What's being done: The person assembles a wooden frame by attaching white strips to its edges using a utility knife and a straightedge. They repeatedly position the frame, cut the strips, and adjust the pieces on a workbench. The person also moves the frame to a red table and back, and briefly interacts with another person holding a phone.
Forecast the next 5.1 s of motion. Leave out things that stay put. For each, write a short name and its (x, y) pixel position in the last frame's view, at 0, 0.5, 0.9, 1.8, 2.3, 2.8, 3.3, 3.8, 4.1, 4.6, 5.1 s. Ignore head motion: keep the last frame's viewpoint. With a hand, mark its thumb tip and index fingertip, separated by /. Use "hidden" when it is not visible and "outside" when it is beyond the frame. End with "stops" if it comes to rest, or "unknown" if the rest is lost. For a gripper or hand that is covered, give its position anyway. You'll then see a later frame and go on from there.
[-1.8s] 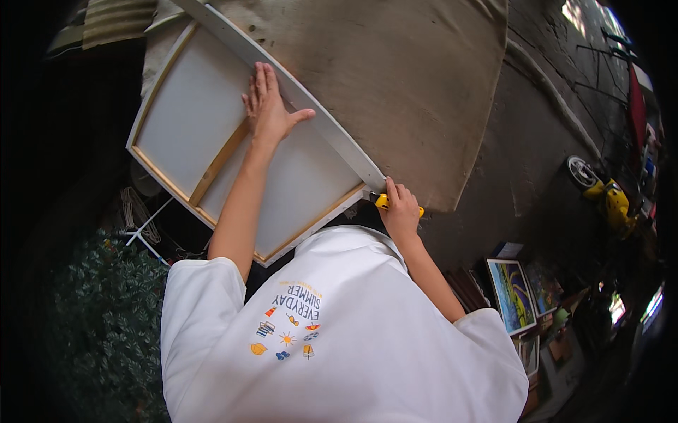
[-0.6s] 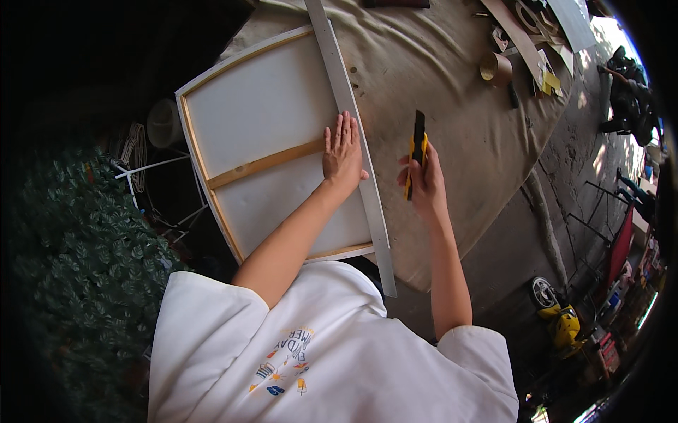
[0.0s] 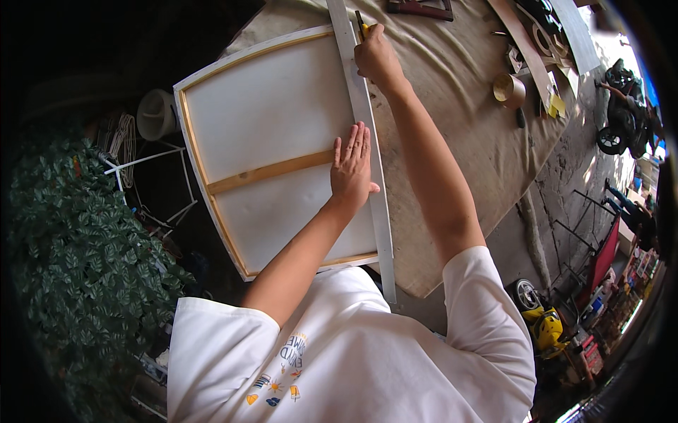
long metal straightedge: (368, 143) (367, 142) (368, 139) (370, 142) (372, 149) (371, 149) (371, 150) (365, 160) (366, 161) (369, 156) hidden
yellow and black utility knife: (364, 31) (358, 33) (358, 42) (381, 138) (390, 206) (395, 256) (402, 288) (422, 208) (418, 198) (358, 44) (354, 32)
right hand: (363, 45)/(370, 38) (364, 43)/(358, 41) (362, 50)/(358, 47) (381, 142)/(383, 131) (391, 216)/(393, 199) (394, 264)/(398, 245) (403, 290)/(409, 272) (411, 213)/(425, 195) (410, 201)/(422, 183) (364, 57)/(364, 48) (360, 38)/(358, 35)

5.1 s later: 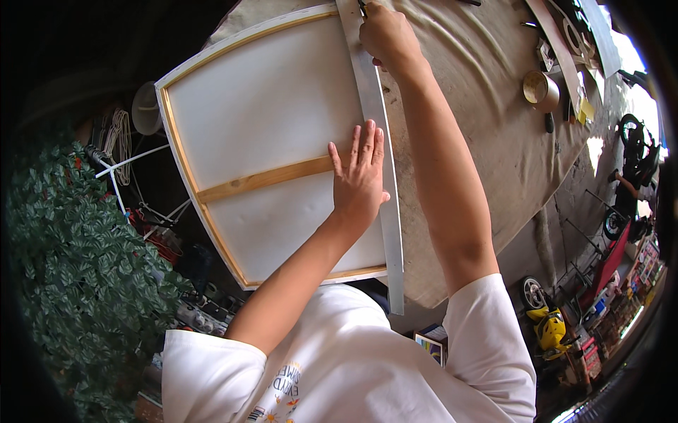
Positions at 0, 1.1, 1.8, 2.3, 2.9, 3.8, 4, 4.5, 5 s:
white canvas on wooden frame: (284, 173) (284, 173) (284, 173) (284, 173) (284, 173) (272, 183) (266, 213) (301, 235) (335, 228)
long metal straightedge: hidden (378, 142) (379, 151) (378, 159) (378, 156) (455, 93) (474, 94) (506, 99) (459, 123)
yellow and black utility knife: (364, 13) (393, 145) (400, 240) (401, 279) (405, 284) (501, 235) (515, 207) (547, 200) (506, 260)
right hand: (373, 19)/(369, 16) (395, 156)/(395, 139) (400, 249)/(404, 229) (399, 288)/(406, 268) (400, 285)/(411, 278) (496, 236)/(506, 235) (512, 210)/(521, 207) (543, 210)/(550, 206) (499, 259)/(508, 259)

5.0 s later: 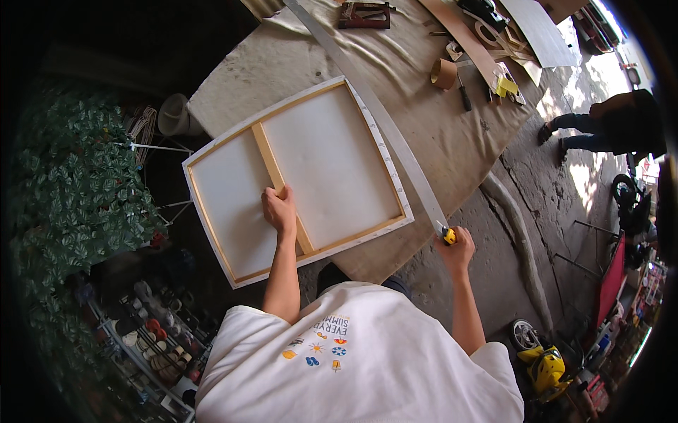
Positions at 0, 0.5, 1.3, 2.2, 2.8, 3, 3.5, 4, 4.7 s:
white canvas on wooden frame: (280, 185) (289, 187) stops
long metal straightedge: (376, 108) (375, 110) (373, 121) (374, 135) (377, 148) (380, 148) (378, 146) (372, 139) (380, 136)
yellow and black utility knife: (448, 235) (444, 232) (429, 253) (426, 254) (423, 259) (424, 252) (422, 251) (425, 252) (404, 112)
left hand: (287, 186)/(277, 197) (298, 188)/(288, 202) (369, 103)/(349, 79) (370, 122)/(348, 79) (376, 137)/(352, 87) (372, 133)/(352, 84) (389, 152)/(366, 113) (382, 137)/(372, 142) (381, 130)/(370, 138)
right hand: (440, 234)/(451, 233) (435, 233)/(445, 230) (421, 252)/(433, 246) (417, 253)/(430, 243) (416, 261)/(427, 248) (416, 256)/(427, 232) (419, 256)/(425, 222) (420, 256)/(426, 225) (407, 130)/(408, 106)

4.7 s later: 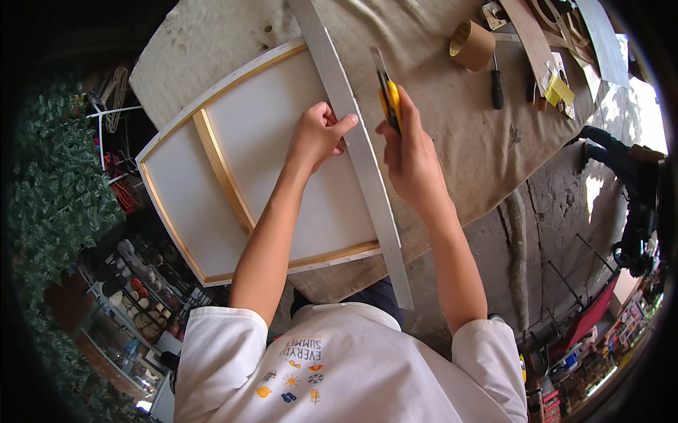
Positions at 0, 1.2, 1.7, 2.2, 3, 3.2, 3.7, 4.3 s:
long metal straightedge: (352, 125) (358, 129) (358, 132) (360, 136) (361, 140) (361, 142) (362, 145) (362, 148)
yellow and black utility knife: (390, 100) (346, 62) (363, 107) (377, 147) (396, 211) (399, 225) (405, 253) (414, 281)
right hand: (389, 132)/(398, 92) (354, 83)/(352, 60) (371, 133)/(371, 104) (384, 174)/(387, 144) (398, 235)/(405, 203) (401, 248)/(408, 218) (407, 275)/(415, 247) (417, 298)/(424, 273)

